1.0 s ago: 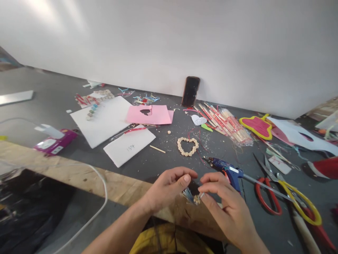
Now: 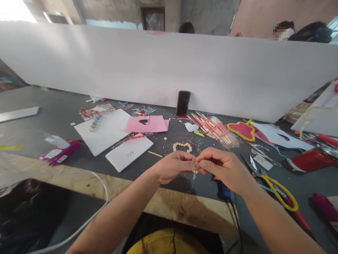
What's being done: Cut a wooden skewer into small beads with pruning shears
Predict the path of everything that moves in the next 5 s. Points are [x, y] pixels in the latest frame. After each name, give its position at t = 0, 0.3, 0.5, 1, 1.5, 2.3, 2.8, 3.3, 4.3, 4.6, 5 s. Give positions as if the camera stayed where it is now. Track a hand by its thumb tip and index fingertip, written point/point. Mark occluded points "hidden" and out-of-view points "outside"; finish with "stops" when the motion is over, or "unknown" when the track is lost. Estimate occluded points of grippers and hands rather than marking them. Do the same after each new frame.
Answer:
small bead flower charm with blue tassel: [195, 171] [199, 169] [200, 169] [197, 165] [195, 162] [199, 164] [199, 166] [198, 163] [194, 168] stops
left hand: [202, 164]/[205, 170] [200, 163]/[204, 163] [202, 173]/[203, 170] [198, 168]/[201, 164] [192, 153]/[198, 154] [204, 158]/[205, 162] [203, 160]/[206, 162] [202, 154]/[203, 163] [198, 174]/[197, 165] stops
right hand: [200, 161]/[197, 163] [201, 157]/[201, 160] [200, 158]/[202, 161] [200, 159]/[200, 162] [204, 156]/[197, 155] [209, 146]/[202, 145] [200, 152]/[200, 155] [201, 150]/[202, 157] [199, 160]/[200, 165] stops

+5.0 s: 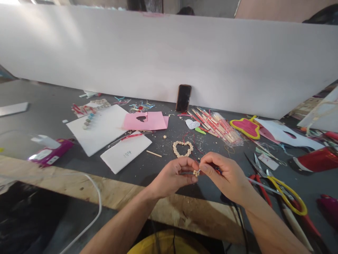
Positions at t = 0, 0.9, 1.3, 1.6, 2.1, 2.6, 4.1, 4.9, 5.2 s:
small bead flower charm with blue tassel: [196, 174] [195, 176] [195, 177] [195, 177] [202, 182] [201, 208] [189, 169] [190, 180] [189, 181]
left hand: [201, 180]/[198, 171] [198, 183]/[198, 176] [198, 183]/[197, 175] [198, 184]/[197, 176] [176, 162]/[181, 156] [181, 158]/[183, 156] [191, 156]/[190, 159] [189, 169]/[189, 171] [189, 180]/[188, 183]
right hand: [201, 165]/[201, 170] [200, 167]/[200, 173] [199, 167]/[200, 173] [199, 168]/[200, 174] [206, 176]/[205, 180] [199, 195]/[199, 203] [190, 152]/[189, 155] [195, 185]/[189, 174] [230, 185]/[234, 184]

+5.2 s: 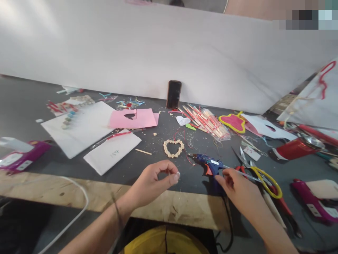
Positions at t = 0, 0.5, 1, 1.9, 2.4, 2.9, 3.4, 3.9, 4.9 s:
small bead flower charm with blue tassel: [178, 176] [179, 182] [179, 183] [182, 216] [182, 216] [176, 186] [145, 156] [152, 168] [179, 190]
blue hot glue gun: [211, 166] [212, 162] [227, 160] [235, 155] [236, 158] stops
left hand: [178, 174]/[177, 178] [178, 180]/[177, 184] [179, 185]/[177, 189] [185, 209]/[180, 212] [184, 207]/[180, 210] [172, 179]/[170, 182] [136, 148]/[136, 150] [155, 148]/[155, 152] [188, 176]/[188, 182]
right hand: [218, 176]/[222, 175] [214, 175]/[219, 172] [223, 175]/[230, 168] [241, 169]/[241, 160] unknown

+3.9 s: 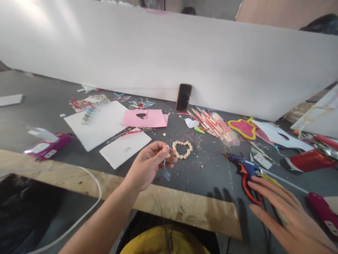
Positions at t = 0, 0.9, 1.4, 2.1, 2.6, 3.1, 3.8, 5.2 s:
small bead flower charm with blue tassel: [165, 167] [190, 190] [193, 188] [199, 176] [198, 175] [205, 172] [208, 164] [201, 162]
wooden bead heart ornament: [182, 150] [182, 150] [182, 150] [182, 150] [182, 150] [186, 150] [196, 145] [191, 139]
left hand: [169, 148]/[168, 151] [200, 177]/[199, 183] [202, 179]/[200, 183] [187, 159]/[188, 161] [178, 145]/[174, 142] [183, 143]/[182, 137] [194, 136]/[190, 134] [192, 145]/[189, 144]

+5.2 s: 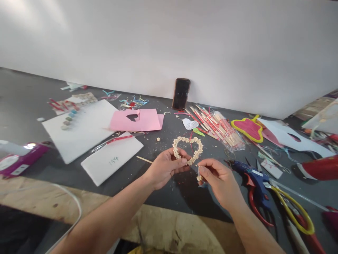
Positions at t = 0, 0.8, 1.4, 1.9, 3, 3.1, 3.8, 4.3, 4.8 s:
small bead flower charm with blue tassel: [200, 179] [193, 178] [193, 179] [191, 172] stops
left hand: [189, 159]/[186, 155] [193, 166]/[190, 160] [194, 169]/[190, 161] [189, 161]/[184, 155] [190, 164]/[187, 157] [191, 165]/[187, 157] [188, 161]/[185, 154] [190, 165]/[187, 157] [190, 165]/[186, 158]
right hand: [200, 167]/[198, 168] [198, 168]/[195, 165] [198, 168]/[195, 163] [187, 174]/[192, 169] [195, 171]/[192, 168] [195, 171]/[192, 168] [192, 173]/[190, 171] stops

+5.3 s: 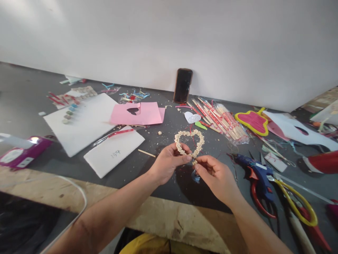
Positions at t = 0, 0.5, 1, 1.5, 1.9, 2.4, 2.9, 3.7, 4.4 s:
small bead flower charm with blue tassel: [195, 166] [193, 165] [194, 169] [196, 167] [197, 173] [196, 170] [195, 171] [191, 172] [188, 167]
wooden bead heart ornament: [190, 144] [189, 143] [197, 150] [194, 145] [199, 150] [196, 147] [197, 147] [195, 146] [194, 146]
left hand: [193, 157]/[188, 151] [193, 156]/[189, 150] [198, 163]/[194, 156] [193, 159]/[191, 150] [193, 162]/[194, 153] [192, 159]/[192, 150] [192, 160]/[193, 151] [192, 158]/[191, 150] [192, 157]/[190, 149]
right hand: [196, 165]/[194, 163] [197, 164]/[194, 162] [203, 161]/[197, 154] [206, 159]/[201, 151] [201, 163]/[198, 160] [200, 159]/[197, 160] [202, 161]/[199, 165] [201, 162]/[199, 166] [203, 164]/[200, 164]

